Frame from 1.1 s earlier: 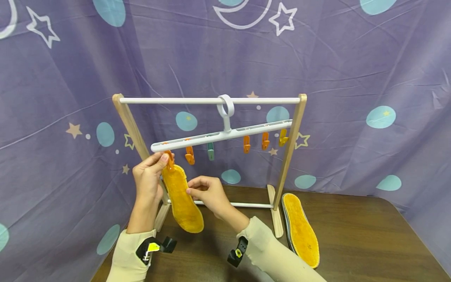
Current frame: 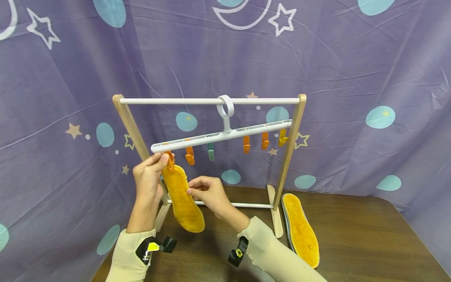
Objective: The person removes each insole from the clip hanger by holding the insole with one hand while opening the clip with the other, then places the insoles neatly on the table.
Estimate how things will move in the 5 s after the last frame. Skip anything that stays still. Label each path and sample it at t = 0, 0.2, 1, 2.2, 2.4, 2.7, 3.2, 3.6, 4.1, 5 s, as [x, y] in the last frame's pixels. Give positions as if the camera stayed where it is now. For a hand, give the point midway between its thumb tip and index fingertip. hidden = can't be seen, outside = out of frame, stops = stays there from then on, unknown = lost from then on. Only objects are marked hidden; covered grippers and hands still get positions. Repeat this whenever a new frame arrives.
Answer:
yellow fleece insole: [183, 199] [182, 199] [183, 199] [186, 200] [187, 200] [188, 200] [191, 201] [194, 201] [200, 199] [214, 195]
right hand: [182, 190] [181, 189] [182, 189] [185, 190] [185, 191] [186, 191] [190, 191] [193, 192] [199, 190] [214, 186]

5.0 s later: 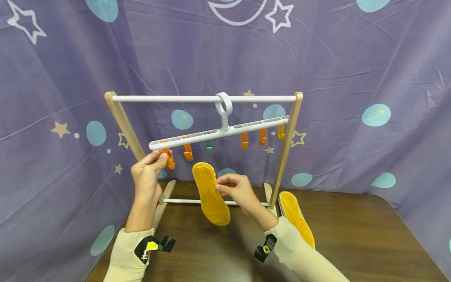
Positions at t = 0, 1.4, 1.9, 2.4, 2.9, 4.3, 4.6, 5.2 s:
yellow fleece insole: [210, 194] [234, 190] [247, 189] [257, 188] [266, 189] [286, 194] [288, 194] [294, 198]
left hand: [161, 151] [161, 152] [160, 152] [158, 151] [156, 149] [153, 147] stops
right hand: [210, 185] [235, 181] [249, 180] [260, 180] [269, 181] [289, 184] [292, 183] [298, 187]

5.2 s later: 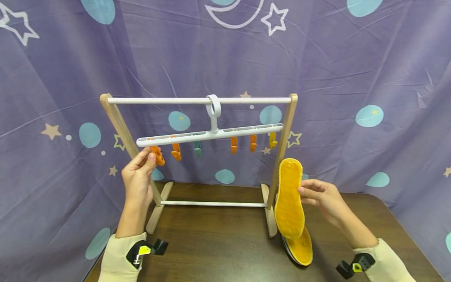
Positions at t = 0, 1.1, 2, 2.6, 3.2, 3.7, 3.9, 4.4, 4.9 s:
yellow fleece insole: [290, 199] [296, 211] [295, 219] [294, 220] [293, 221] stops
right hand: [293, 188] [296, 195] [294, 201] [292, 202] [290, 203] [289, 204] stops

